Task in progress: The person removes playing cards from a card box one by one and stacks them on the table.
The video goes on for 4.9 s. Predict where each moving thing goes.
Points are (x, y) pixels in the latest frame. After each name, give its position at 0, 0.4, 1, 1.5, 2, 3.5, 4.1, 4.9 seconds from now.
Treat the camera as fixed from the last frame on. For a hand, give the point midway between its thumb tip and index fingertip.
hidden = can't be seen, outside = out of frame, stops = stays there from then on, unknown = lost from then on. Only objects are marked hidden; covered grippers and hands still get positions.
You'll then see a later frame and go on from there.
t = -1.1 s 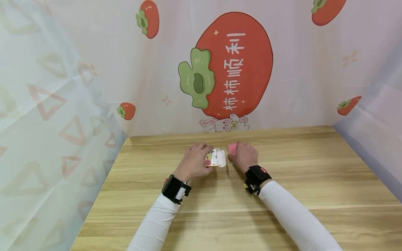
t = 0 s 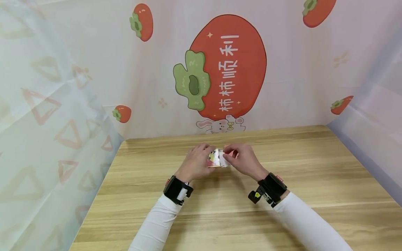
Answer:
pink-backed playing card: hidden hidden hidden hidden hidden (226, 158) (227, 158) (234, 153)
right hand: (222, 155) (221, 157) (221, 156) (221, 156) (222, 157) (223, 163) (225, 164) (236, 159)

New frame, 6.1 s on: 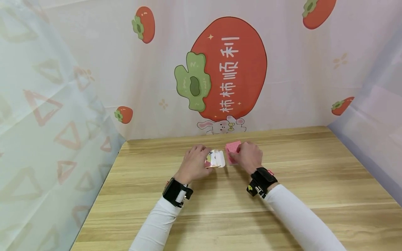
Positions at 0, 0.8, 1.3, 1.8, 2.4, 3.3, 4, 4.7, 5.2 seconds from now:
right hand: (231, 155) (229, 155) (229, 156) (229, 156) (228, 156) (228, 156) (229, 156) (228, 153) (220, 157)

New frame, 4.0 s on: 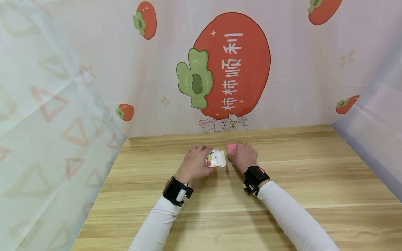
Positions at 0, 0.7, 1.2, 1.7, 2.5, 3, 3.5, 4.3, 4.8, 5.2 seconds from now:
printed card box: (212, 158) (212, 159) (215, 156) (220, 156) (220, 156) (218, 155) (216, 155) stops
left hand: (210, 160) (210, 159) (215, 157) (221, 157) (221, 156) (218, 156) (216, 156) stops
right hand: (231, 154) (230, 152) (222, 156) (226, 156) (228, 157) (232, 156) (237, 155) (229, 162) (231, 164) (238, 161)

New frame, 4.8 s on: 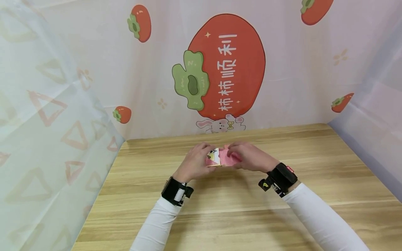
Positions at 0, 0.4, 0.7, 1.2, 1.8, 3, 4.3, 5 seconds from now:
pink-backed playing card: (228, 157) (235, 153) (235, 148) (235, 142) (232, 145) (226, 150) stops
right hand: (228, 164) (235, 161) (237, 154) (234, 147) (229, 150) (227, 155) stops

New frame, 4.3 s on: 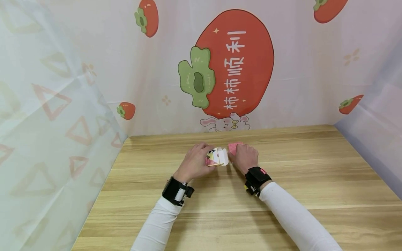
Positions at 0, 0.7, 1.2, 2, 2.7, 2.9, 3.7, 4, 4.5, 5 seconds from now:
printed card box: (213, 157) (213, 157) (213, 158) (213, 158) (213, 157) (216, 156) (224, 154) (224, 155) (222, 154) (220, 153)
left hand: (212, 158) (212, 158) (212, 159) (212, 159) (213, 158) (215, 157) (224, 155) (225, 155) (223, 155) (220, 154)
right hand: (231, 155) (231, 156) (231, 156) (232, 153) (235, 148) (231, 146) (229, 155) (230, 156) (229, 156) (234, 156)

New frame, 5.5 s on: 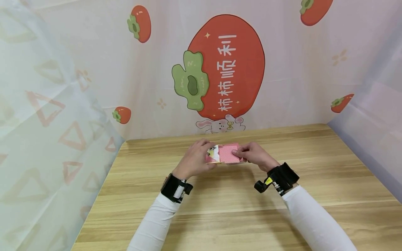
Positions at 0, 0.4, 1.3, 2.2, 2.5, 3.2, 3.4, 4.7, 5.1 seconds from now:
pink-backed playing card: (229, 153) (228, 154) (228, 155) (234, 147) (234, 145) (232, 147) (231, 148) stops

